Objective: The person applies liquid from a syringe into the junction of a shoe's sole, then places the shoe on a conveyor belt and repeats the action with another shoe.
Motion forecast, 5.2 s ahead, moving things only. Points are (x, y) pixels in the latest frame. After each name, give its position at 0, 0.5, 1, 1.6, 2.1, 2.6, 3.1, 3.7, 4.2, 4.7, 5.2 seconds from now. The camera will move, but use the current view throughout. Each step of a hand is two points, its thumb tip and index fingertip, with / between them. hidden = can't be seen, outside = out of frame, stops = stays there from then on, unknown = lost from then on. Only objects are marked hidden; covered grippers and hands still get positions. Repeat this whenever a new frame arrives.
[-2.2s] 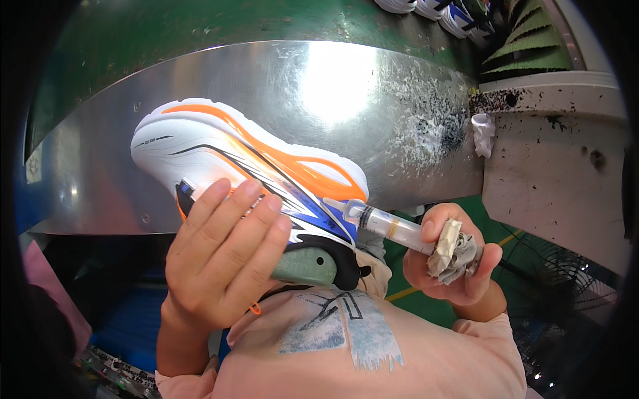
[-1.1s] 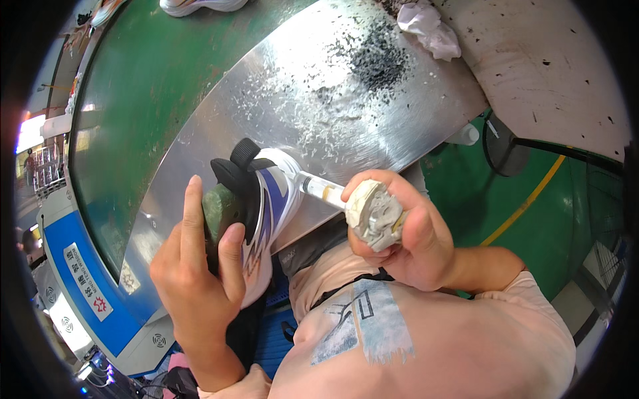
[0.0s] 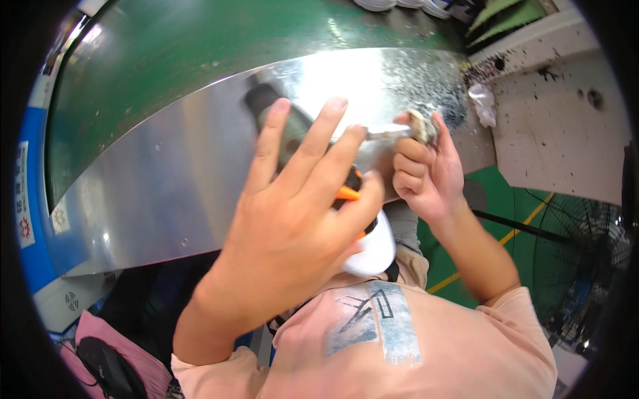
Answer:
syringe with tape-wrapped plunger: (397, 132) (382, 187) (504, 210) (461, 211) (442, 206) (397, 215) (430, 118) (379, 87) (359, 123) (425, 127) (452, 118)
white, orange and blue sneaker: (324, 180) (339, 219) (335, 236) (247, 219) (256, 194) (268, 139) (211, 140) (200, 137) (198, 24) outside outside
left hand: (342, 218)/(363, 176) (384, 258)/(396, 270) (363, 287)/(355, 301) (236, 262)/(193, 261) (205, 241)/(158, 199) (190, 160)/(190, 90) (168, 152)/(171, 99) (169, 148)/(153, 112) (184, 10)/outside (227, 43)/(217, 18) (239, 88)/(224, 79)
right hand: (435, 114)/(407, 115) (518, 104)/(419, 168) (600, 204)/(495, 215) (538, 243)/(434, 231) (506, 289)/(397, 234) (422, 335)/(379, 236) (469, 198)/(405, 123) (330, 128)/(356, 96) (335, 146)/(352, 119) (388, 156)/(405, 129) (425, 138)/(437, 116)

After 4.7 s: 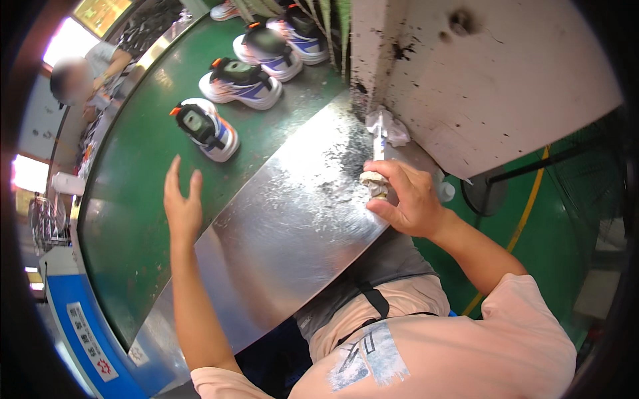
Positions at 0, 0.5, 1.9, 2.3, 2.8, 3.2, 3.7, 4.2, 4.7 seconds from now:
syringe with tape-wrapped plunger: (378, 160) (403, 129) (356, 174) (451, 161) (418, 152) stops
left hand: (199, 174)/(180, 157) (230, 204)/(215, 202) (255, 284)/(249, 274) (370, 330)/(367, 329) (384, 326)/(386, 336) (337, 280)/(341, 289) (366, 225)/(364, 231) (354, 291)/(353, 291) (403, 386)/(403, 384)
right hand: (369, 199)/(371, 166) (398, 158)/(398, 130) (361, 208)/(354, 181) (451, 182)/(440, 146) (510, 241)/(506, 247) (490, 295)/(484, 300) (465, 308)/(458, 315) (481, 317)/(473, 325) (511, 310)/(496, 314)

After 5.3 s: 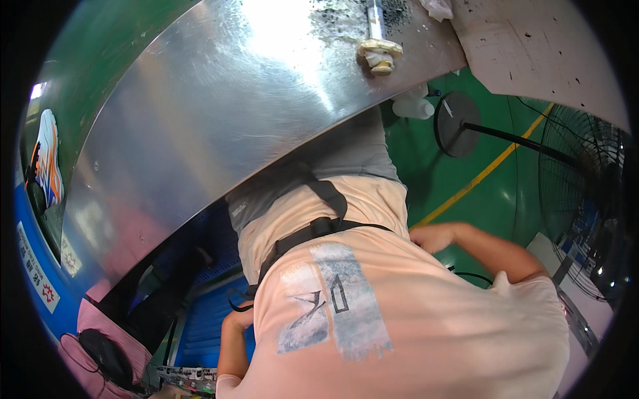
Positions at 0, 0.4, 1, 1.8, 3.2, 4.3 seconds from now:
syringe with tape-wrapped plunger: (376, 32) (376, 32) (342, 53) (390, 51) (421, 37) (132, 123)
white, orange and blue sneaker: (46, 162) (46, 162) (46, 162) (84, 99) (118, 146) (241, 132)
left hand: (269, 300)/(272, 293) (259, 241)/(272, 222) (170, 197)/(175, 182) (82, 123)/(73, 122) (206, 150)/(190, 119) (316, 180)/(313, 154)
right hand: (413, 262)/(406, 256) (395, 145)/(397, 140) (361, 97)/(362, 58) (363, 103)/(374, 69) (427, 60)/(421, 39) (63, 83)/(114, 141)

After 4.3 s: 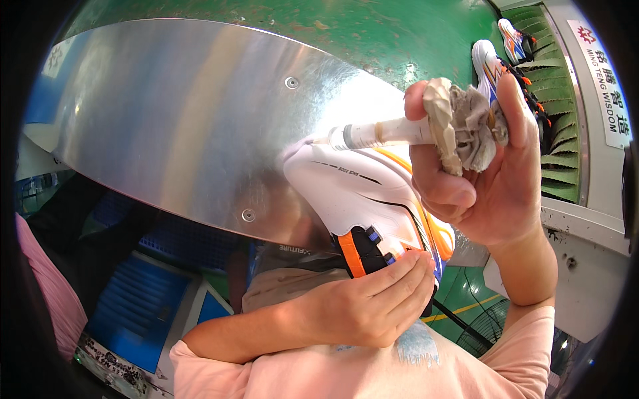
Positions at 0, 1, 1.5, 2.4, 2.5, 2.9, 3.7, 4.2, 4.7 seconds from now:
syringe with tape-wrapped plunger: (409, 132) (475, 261) (424, 268) (473, 268) (476, 267) (484, 269) (447, 201) (492, 279) (498, 308)
white, orange and blue sneaker: (374, 209) (398, 228) (399, 237) (508, 260) (506, 265) (510, 272) (439, 260) (382, 278) (420, 304)
left hand: (419, 294)/(430, 277) (396, 295)/(408, 285) (322, 265)/(331, 245) (363, 224)/(407, 157) (377, 222)/(398, 157) (433, 190)/(398, 169) (384, 265)/(427, 241) (388, 318)/(403, 342) (356, 328)/(353, 352)
right hand: (502, 53)/(388, 110) (545, 281)/(464, 255) (485, 285)/(414, 264) (482, 283)/(435, 253) (481, 287)/(435, 253) (483, 305)/(441, 249) (477, 194)/(464, 196) (572, 248)/(489, 270) (559, 319)/(489, 307)

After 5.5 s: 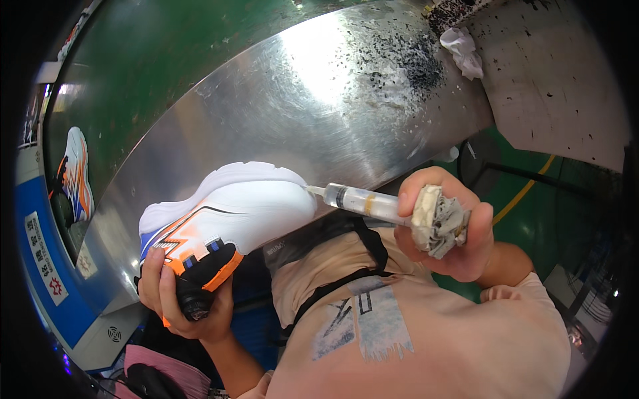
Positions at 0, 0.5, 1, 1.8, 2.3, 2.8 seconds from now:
syringe with tape-wrapped plunger: (387, 208) (354, 203) (338, 182) (399, 114) (419, 101) (418, 99)
white, orange and blue sneaker: (220, 224) (236, 196) (179, 163) outside stops
white, orange and blue sneaker: (74, 180) (74, 180) (74, 180) (74, 180) (96, 154) (174, 141)
left hand: (226, 259)/(165, 265) (190, 224)/(151, 173) (165, 162)/(152, 126) (129, 124)/(104, 124) (117, 134)/(102, 143) (218, 166)/(182, 129)
right hand: (509, 207)/(388, 199) (433, 270)/(352, 201) (363, 250)/(337, 184) (383, 149)/(392, 120) (402, 134)/(410, 104) (402, 130)/(409, 103)

